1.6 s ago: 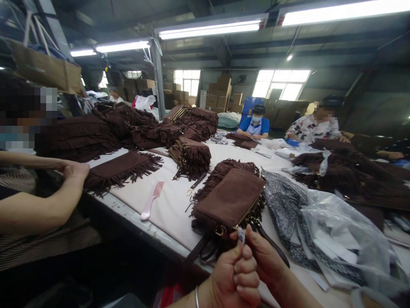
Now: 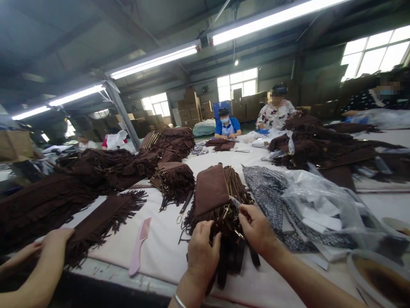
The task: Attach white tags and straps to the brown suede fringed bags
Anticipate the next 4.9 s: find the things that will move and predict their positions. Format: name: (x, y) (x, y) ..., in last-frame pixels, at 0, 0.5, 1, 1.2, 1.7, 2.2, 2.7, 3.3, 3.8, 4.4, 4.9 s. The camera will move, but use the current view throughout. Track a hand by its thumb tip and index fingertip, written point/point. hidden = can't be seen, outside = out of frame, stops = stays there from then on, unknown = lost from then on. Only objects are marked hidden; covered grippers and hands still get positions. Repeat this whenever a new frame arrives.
brown suede fringed bag: (212, 193) (212, 193) (213, 194) (214, 193) (217, 191) (216, 190) (215, 191) (213, 191) (211, 194) (206, 195) (203, 200)
translucent white wrapping strip: hidden hidden hidden hidden hidden hidden hidden (289, 225) (270, 269) (251, 262) (254, 274)
left hand: (215, 233)/(213, 221) (228, 254)/(222, 241) (249, 281)/(253, 274) (237, 236)/(240, 224) (257, 254)/(253, 262) (257, 254)/(252, 255) (256, 254)/(252, 257) (252, 255)/(251, 258) (248, 258)/(253, 250) (243, 263)/(250, 258) (222, 234)/(223, 240)
right hand: (241, 212)/(237, 206) (233, 226)/(230, 218) (266, 249)/(261, 246) (276, 241)/(274, 241) (265, 300)/outside (372, 285)/(376, 277) (301, 234)/(308, 242) (298, 229)/(300, 236) (268, 266)/(269, 277) (244, 250)/(244, 260) (248, 271)/(254, 281)

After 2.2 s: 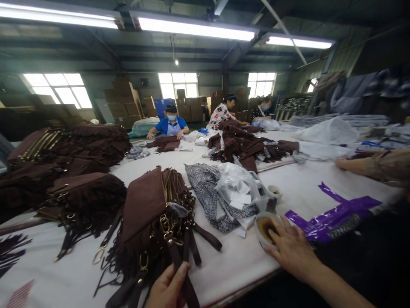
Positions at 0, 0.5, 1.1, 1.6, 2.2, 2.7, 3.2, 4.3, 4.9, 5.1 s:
brown suede fringed bag: (145, 205) (140, 208) (139, 208) (130, 216) (124, 219) (113, 231) (119, 226) (127, 218) stops
translucent white wrapping strip: hidden hidden (220, 216) (199, 278) (182, 281) (186, 292) (187, 292) (196, 295) (182, 267) (181, 266)
left hand: (189, 265)/(189, 265) (186, 269)/(186, 270) (183, 271)/(187, 270) (175, 282)/(184, 264) (167, 294)/(179, 278) (139, 271)/(145, 275) (145, 270)/(151, 275) (166, 228)/(171, 232) (160, 240)/(166, 240) (159, 244)/(164, 241)
right hand: (266, 241)/(267, 233) (228, 222)/(232, 227) (226, 217)/(228, 223) (197, 277)/(198, 289) (173, 272)/(176, 281) (178, 294)/(186, 300) (179, 296)/(183, 302) (182, 277)/(190, 287) (163, 239)/(167, 249) (163, 238)/(168, 247)

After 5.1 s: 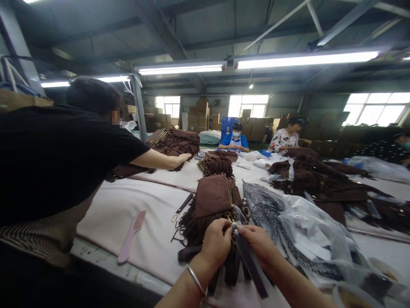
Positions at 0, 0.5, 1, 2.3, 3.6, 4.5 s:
translucent white wrapping strip: (248, 256) (245, 260) (237, 247) (226, 230) (230, 237) (234, 248)
left hand: (233, 228)/(235, 228) (231, 233)/(233, 234) (226, 218)/(227, 217) (222, 219)/(222, 224) (230, 226)/(231, 239) (246, 274)/(243, 274)
right hand: (237, 225)/(236, 235) (236, 233)/(236, 242) (231, 219)/(233, 229) (231, 216)/(233, 223) (237, 214)/(236, 219) (230, 219)/(231, 226)

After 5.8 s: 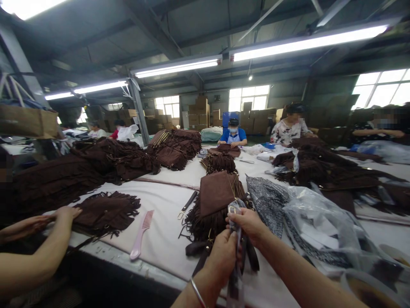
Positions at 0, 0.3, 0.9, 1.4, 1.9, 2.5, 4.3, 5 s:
translucent white wrapping strip: (236, 238) (235, 232) (234, 231) (233, 226) (226, 230) (224, 244) (232, 221) (230, 223)
left hand: (239, 229)/(240, 240) (233, 224)/(237, 237) (232, 217)/(235, 231) (234, 220)/(235, 232) (231, 226)/(229, 234) (227, 234)/(230, 247) (230, 236)/(231, 250) (223, 243)/(226, 243)
right hand: (228, 214)/(231, 215) (229, 211)/(231, 212) (229, 213)/(230, 216) (234, 204)/(237, 210) (233, 230)/(227, 232) (227, 233)/(230, 236) unknown

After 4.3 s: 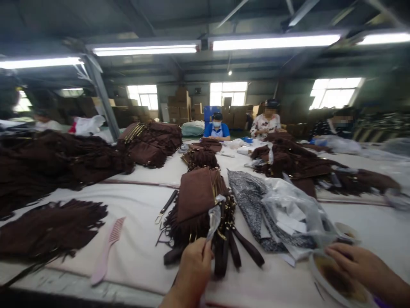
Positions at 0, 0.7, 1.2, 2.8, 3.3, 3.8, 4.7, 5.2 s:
brown suede fringed bag: (195, 197) (199, 195) (199, 195) (194, 199) (190, 166) (201, 156) stops
brown suede fringed bag: hidden hidden hidden hidden (177, 198) (177, 198) (210, 198) (208, 198)
translucent white wrapping strip: (213, 224) (211, 226) (211, 227) (217, 232) (200, 179) hidden hidden hidden
left hand: (211, 242)/(212, 257) (203, 250)/(207, 248) (206, 247)/(212, 254) (228, 259)/(229, 263) unknown

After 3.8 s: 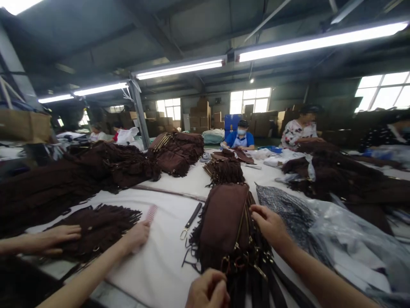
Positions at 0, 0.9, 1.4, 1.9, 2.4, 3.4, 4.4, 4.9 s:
brown suede fringed bag: (224, 218) (270, 234) (267, 235) (265, 236) (262, 237) (266, 252) (253, 252) (270, 267)
translucent white wrapping strip: hidden hidden hidden (351, 262) (354, 269) outside outside outside
left hand: (211, 266)/(216, 270) (258, 305)/outside unknown
right hand: (252, 214)/(249, 209) outside (343, 275)/(339, 282) (365, 268)/(363, 269) (365, 261)/(365, 267) outside outside outside

